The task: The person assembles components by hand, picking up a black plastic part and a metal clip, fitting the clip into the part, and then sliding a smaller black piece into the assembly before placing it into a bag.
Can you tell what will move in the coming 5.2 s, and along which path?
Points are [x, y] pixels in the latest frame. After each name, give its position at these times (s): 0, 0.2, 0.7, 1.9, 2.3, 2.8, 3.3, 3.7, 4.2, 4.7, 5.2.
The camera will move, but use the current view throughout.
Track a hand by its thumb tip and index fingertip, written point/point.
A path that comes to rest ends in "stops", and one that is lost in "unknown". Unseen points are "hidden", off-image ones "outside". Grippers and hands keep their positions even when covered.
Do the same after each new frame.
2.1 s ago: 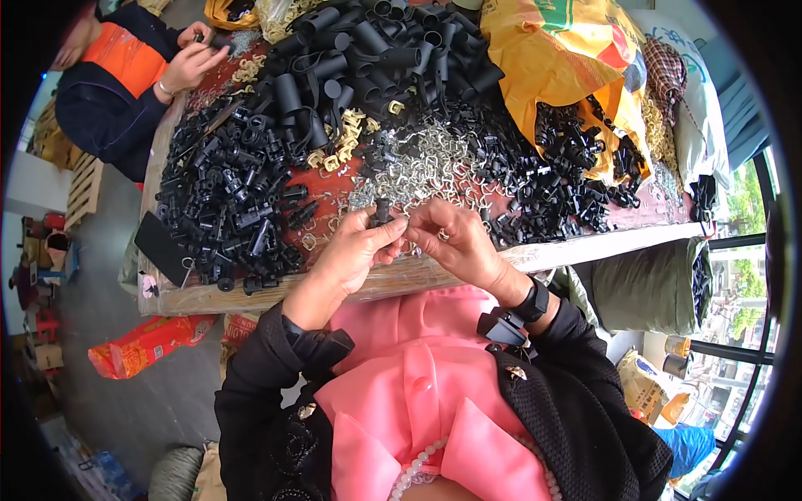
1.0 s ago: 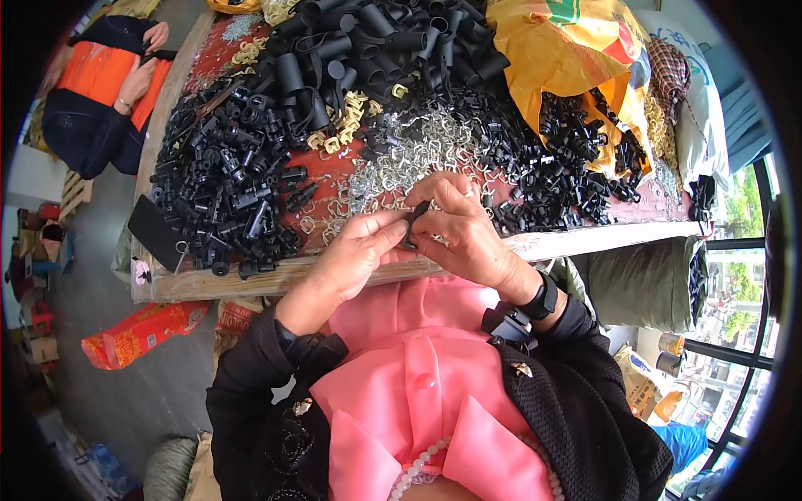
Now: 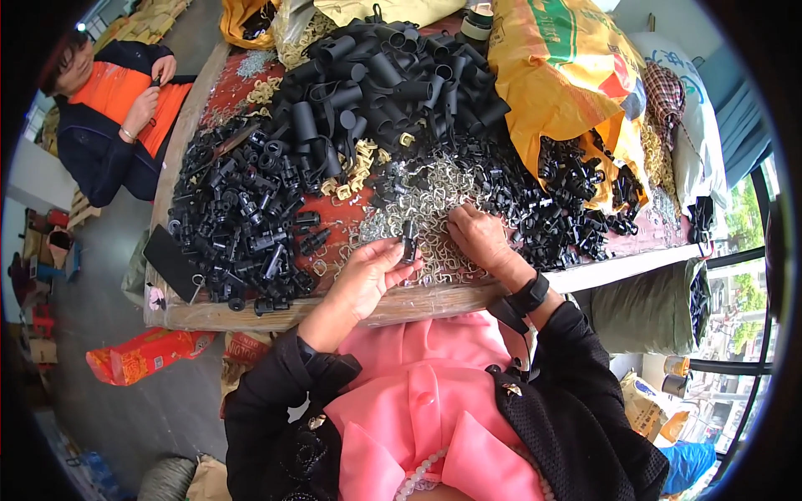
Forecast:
black plastic lock body: [409, 242] [411, 243] [420, 239] [428, 245] [430, 251] [415, 252] [336, 230] [357, 222] [390, 234] [410, 248] [418, 258]
silver metal clip: hidden hidden [432, 235] [432, 250] [431, 260] hidden hidden hidden hidden hidden hidden
beige plastic insert: hidden hidden hidden hidden hidden hidden hidden hidden [413, 251] [430, 258] [424, 271]
left hand: [400, 245]/[407, 245] [400, 246]/[408, 245] [405, 242]/[414, 237] [411, 250]/[426, 239] [414, 258]/[429, 248] [407, 261]/[421, 252] [336, 236]/[343, 234] [352, 231]/[358, 227] [380, 247]/[383, 242] [399, 258]/[406, 252] [405, 270]/[414, 265]
right hand: [453, 224]/[460, 222] [454, 226]/[458, 222] [440, 250]/[442, 244] [440, 254]/[446, 253] [443, 266]/[449, 260] [428, 272]/[433, 261] [355, 197]/[353, 190] [384, 233]/[380, 217] [418, 266]/[414, 248] [430, 279]/[434, 261] [422, 292]/[427, 272]

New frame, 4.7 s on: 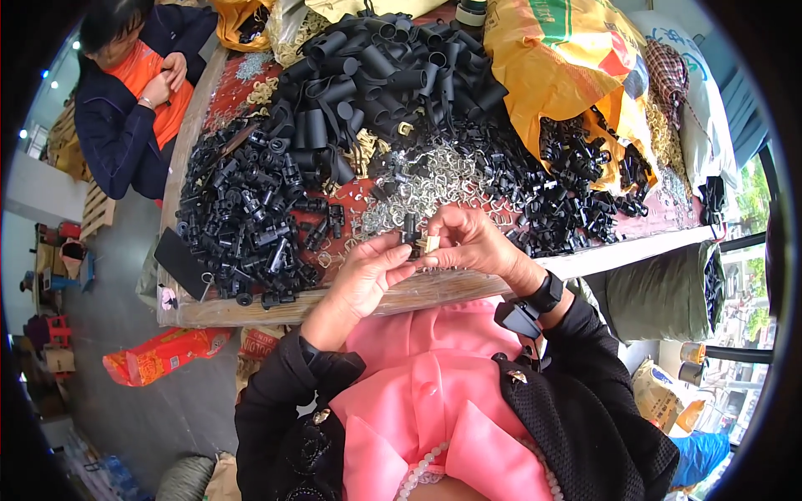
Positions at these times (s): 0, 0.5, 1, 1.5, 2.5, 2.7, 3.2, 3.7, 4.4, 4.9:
black plastic lock body: [411, 235] [419, 245] [420, 250] [414, 238] [420, 240] [423, 240] [433, 238] [438, 233] [372, 174] [350, 162]
beige plastic insert: [430, 244] [425, 258] [424, 258] [413, 244] [421, 248] [424, 249] [435, 248] hidden hidden [348, 170]
small black plastic piece: hidden hidden hidden hidden hidden hidden [487, 229] [441, 238] hidden hidden
left hand: [400, 247]/[407, 240] [407, 258]/[416, 253] [407, 254]/[419, 252] [405, 243]/[417, 240] [411, 249]/[421, 247] [415, 251]/[426, 247] [426, 249]/[434, 243] [431, 243]/[441, 238] [364, 176]/[358, 160] [348, 173]/[368, 167]
right hand: [431, 266]/[435, 247] [424, 279]/[428, 259] [426, 261]/[432, 252] [526, 229]/[531, 221] [515, 232]/[521, 222] [514, 232]/[520, 222] [485, 237]/[480, 221] [447, 252]/[445, 233] [444, 256]/[444, 241] [443, 238]/[442, 215]

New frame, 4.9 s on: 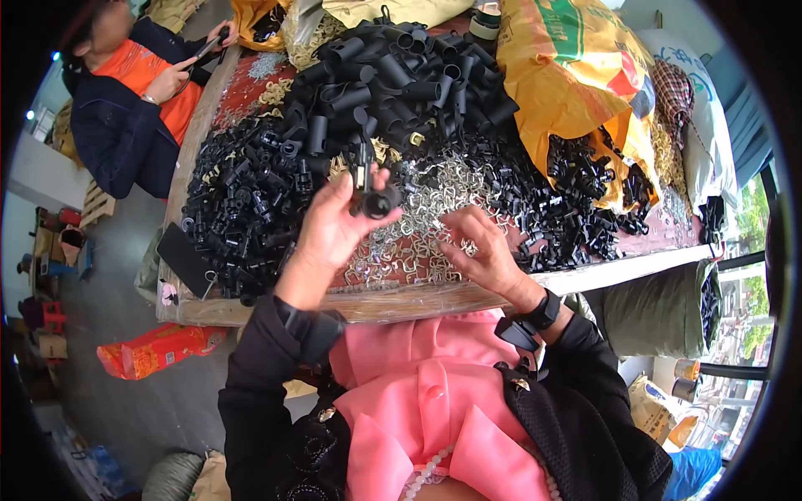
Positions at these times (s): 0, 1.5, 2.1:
black plastic lock body: [362, 170] [420, 243] [423, 247]
beige plastic insert: [360, 178] [417, 242] hidden
black plastic sleeve with strap: [377, 202] [463, 247] [456, 255]
left hand: [359, 180]/[379, 175] [419, 248]/[425, 234] [426, 245]/[431, 232]
right hand: [448, 249]/[449, 227] [460, 279]/[457, 237] [445, 280]/[449, 252]

